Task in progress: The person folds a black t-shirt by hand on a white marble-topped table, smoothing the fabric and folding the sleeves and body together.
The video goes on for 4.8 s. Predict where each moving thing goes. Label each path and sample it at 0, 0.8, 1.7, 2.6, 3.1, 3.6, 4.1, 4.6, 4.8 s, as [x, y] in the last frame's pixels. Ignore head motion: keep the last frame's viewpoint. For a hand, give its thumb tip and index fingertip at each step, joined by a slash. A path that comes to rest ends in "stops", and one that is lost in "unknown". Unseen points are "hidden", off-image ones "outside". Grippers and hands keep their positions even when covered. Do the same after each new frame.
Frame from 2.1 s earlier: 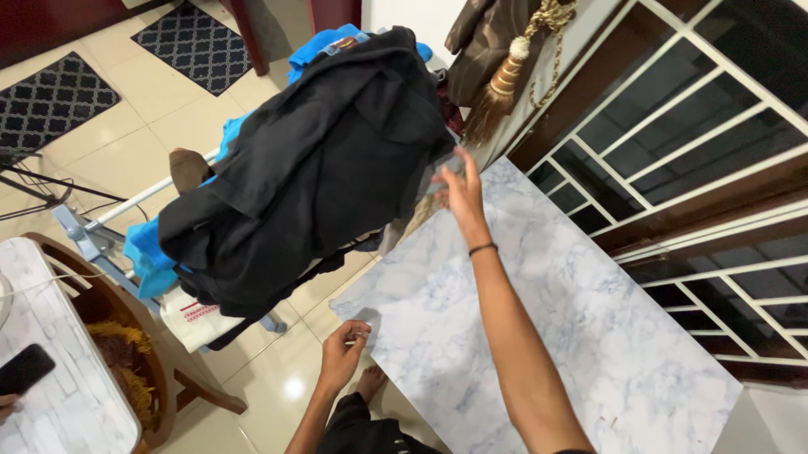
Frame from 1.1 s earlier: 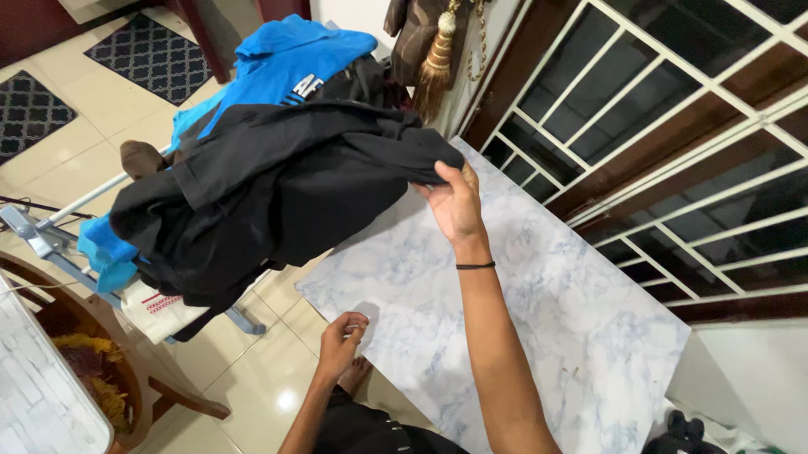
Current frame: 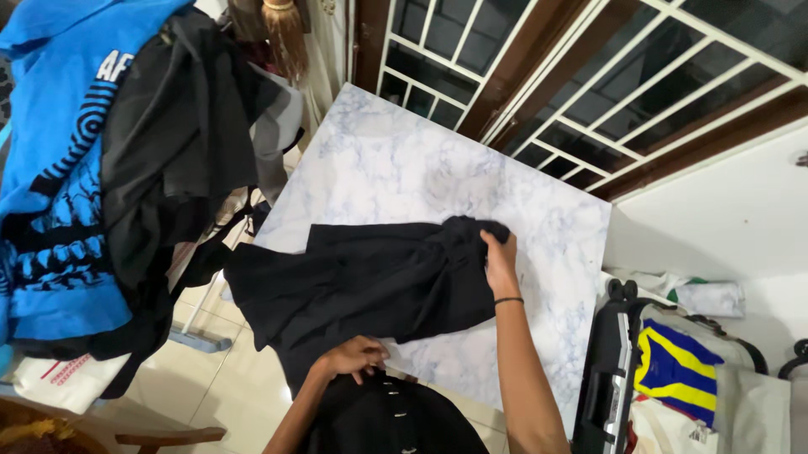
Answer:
black t-shirt: [366, 288] [383, 282] [421, 286] [413, 296] [410, 293] [451, 255] [451, 254] [448, 263] [445, 262]
left hand: [381, 354]/[387, 356] [379, 224]/[373, 211] [356, 195]/[350, 191] [397, 242]/[394, 211] [371, 194]/[369, 190] [404, 113]/[403, 105] [435, 217]/[422, 205] [404, 273]/[414, 261] [368, 244]/[373, 244]
right hand: [484, 232]/[494, 228] [495, 308]/[496, 312] [591, 299]/[605, 293] [505, 338]/[518, 354] [580, 334]/[590, 332] [620, 220]/[638, 221] [526, 266]/[536, 258] [494, 359]/[521, 350] [493, 363]/[510, 354]

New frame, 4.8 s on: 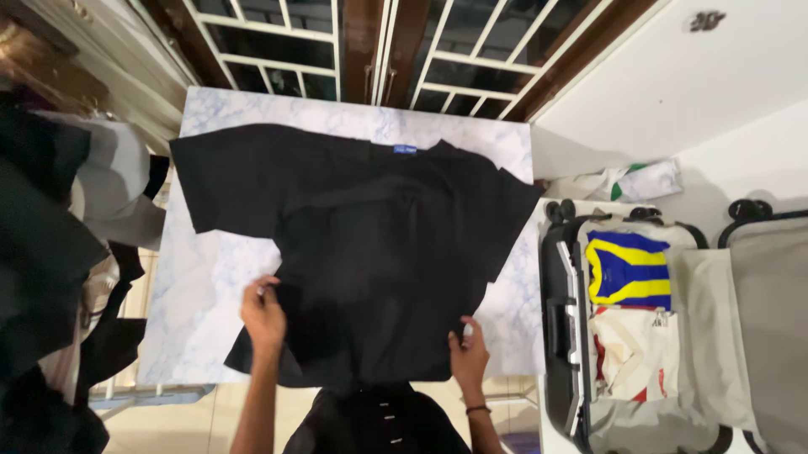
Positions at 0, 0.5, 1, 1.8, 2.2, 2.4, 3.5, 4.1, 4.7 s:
black t-shirt: [372, 252] [365, 254] [367, 261] [378, 256] [378, 256] [378, 256] [378, 256] [368, 241] [364, 233]
left hand: [265, 287]/[272, 285] [215, 325]/[202, 322] [224, 378]/[207, 378] [314, 319]/[300, 298] [340, 273]/[317, 251] [337, 269]/[312, 247] [347, 199]/[339, 173] [350, 164]/[352, 134] [331, 136]/[315, 113]
right hand: [450, 339]/[463, 323] [493, 330]/[513, 321] [502, 353]/[522, 344] [467, 318]/[469, 296] [478, 272]/[486, 250] [480, 267]/[489, 245] [427, 207]/[430, 183] [429, 153]/[428, 130] [441, 155]/[457, 137]

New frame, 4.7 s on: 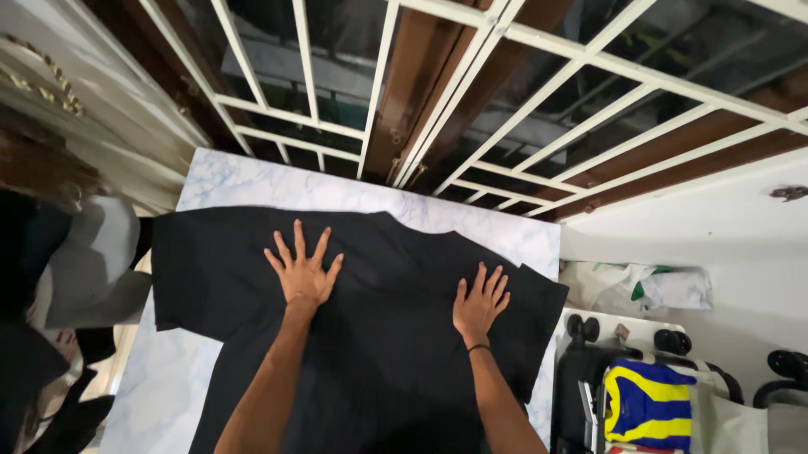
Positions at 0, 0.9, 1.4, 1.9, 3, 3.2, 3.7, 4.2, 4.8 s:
black t-shirt: [366, 334] [364, 306] [363, 301] [361, 316] [361, 316] [361, 316] [359, 330] [351, 335] [350, 333]
left hand: [341, 257]/[327, 228] [332, 214]/[317, 187] [330, 207]/[317, 181] [325, 211]/[312, 184] [293, 269]/[285, 241] [305, 356]/[292, 332] [289, 397]/[269, 374] [290, 401]/[270, 380] [290, 402]/[271, 381]
right hand: [463, 282]/[483, 264] [457, 237]/[475, 217] [455, 233]/[473, 214] [451, 235]/[470, 216] [490, 293]/[503, 275] [492, 317]/[507, 300] [550, 301]/[554, 290] [522, 308]/[519, 303] [490, 297]/[490, 289]

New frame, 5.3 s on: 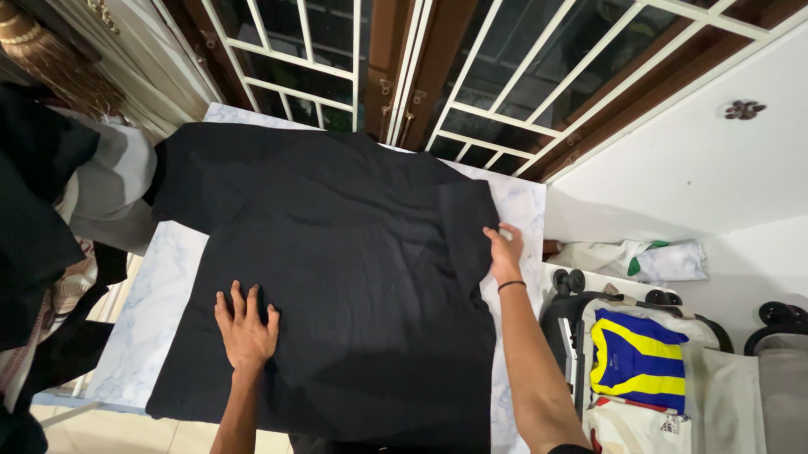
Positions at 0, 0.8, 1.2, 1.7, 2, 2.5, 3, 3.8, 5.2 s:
black t-shirt: [341, 284] [357, 271] stops
left hand: [271, 306]/[254, 286] [269, 308]/[252, 287] [269, 309]/[252, 286] [270, 312]/[257, 286] [283, 339]/[273, 314] [207, 384]/[180, 363] [325, 423]/[324, 394] [197, 417]/[178, 389] [296, 340]/[280, 317]
right hand: [485, 231]/[499, 225] [482, 254]/[499, 236] [478, 254]/[501, 235] [462, 278]/[472, 257] [426, 355]/[434, 334] [458, 406]/[467, 384] [340, 424]/[345, 396] [444, 450]/[474, 435] [403, 345]/[410, 318]

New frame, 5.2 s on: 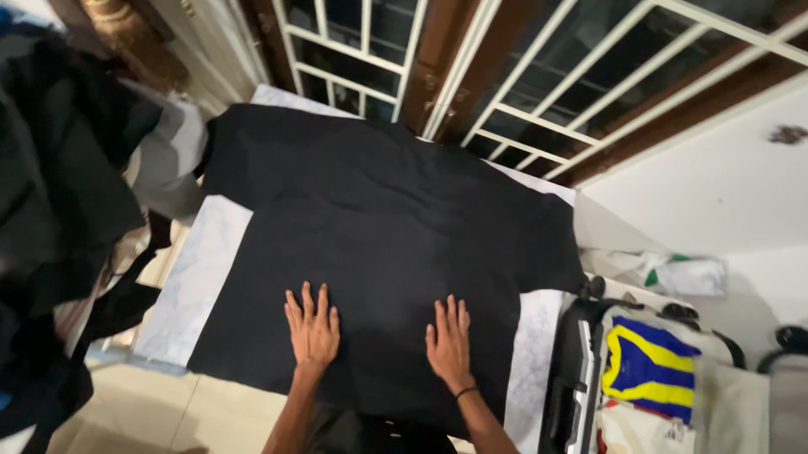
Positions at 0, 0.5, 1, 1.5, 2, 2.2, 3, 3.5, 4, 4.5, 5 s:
black t-shirt: [379, 259] [379, 259] [379, 259] [379, 259] [379, 259] [379, 259] [379, 259] [379, 259] [401, 242] [392, 265] [392, 267]
left hand: [334, 309]/[321, 285] [269, 323]/[247, 304] [259, 332]/[244, 310] [281, 305]/[261, 283] [280, 260]/[260, 238] [282, 254]/[262, 235] [314, 155]/[304, 134] [253, 160]/[235, 142] [236, 149]/[230, 141] [238, 165]/[241, 144] [232, 152]/[227, 145]
right hand: [430, 326]/[440, 302] [426, 292]/[436, 269] [367, 265]/[374, 236] [344, 244]/[351, 220] [380, 205]/[396, 181] [390, 187]/[405, 166] [384, 154]/[400, 133] [383, 141]/[399, 120] [390, 208]/[394, 192] [394, 252]/[401, 236] [393, 258]/[400, 243]

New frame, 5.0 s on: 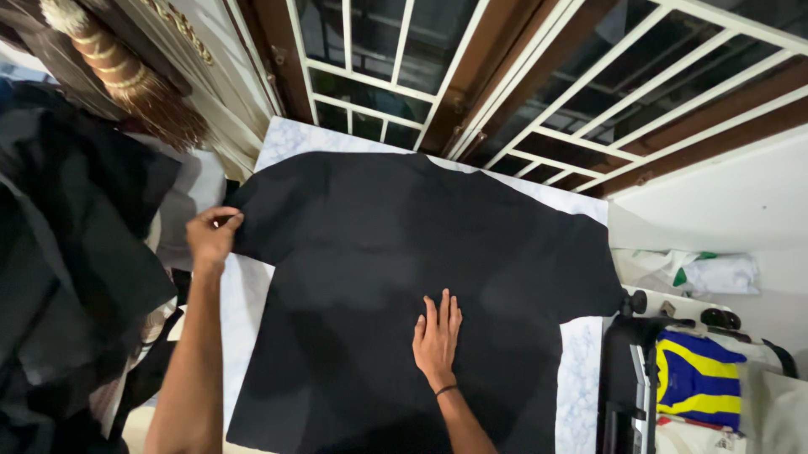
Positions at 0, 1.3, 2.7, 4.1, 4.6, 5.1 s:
black t-shirt: [414, 309] [443, 321] [444, 306] [461, 302] stops
left hand: [238, 218]/[232, 211] [469, 339]/[476, 317] outside outside outside outside
right hand: [423, 316]/[428, 298] [504, 305]/[479, 295] [473, 263]/[483, 223] [486, 228]/[497, 189] [445, 295]/[441, 275] [402, 343]/[393, 329]

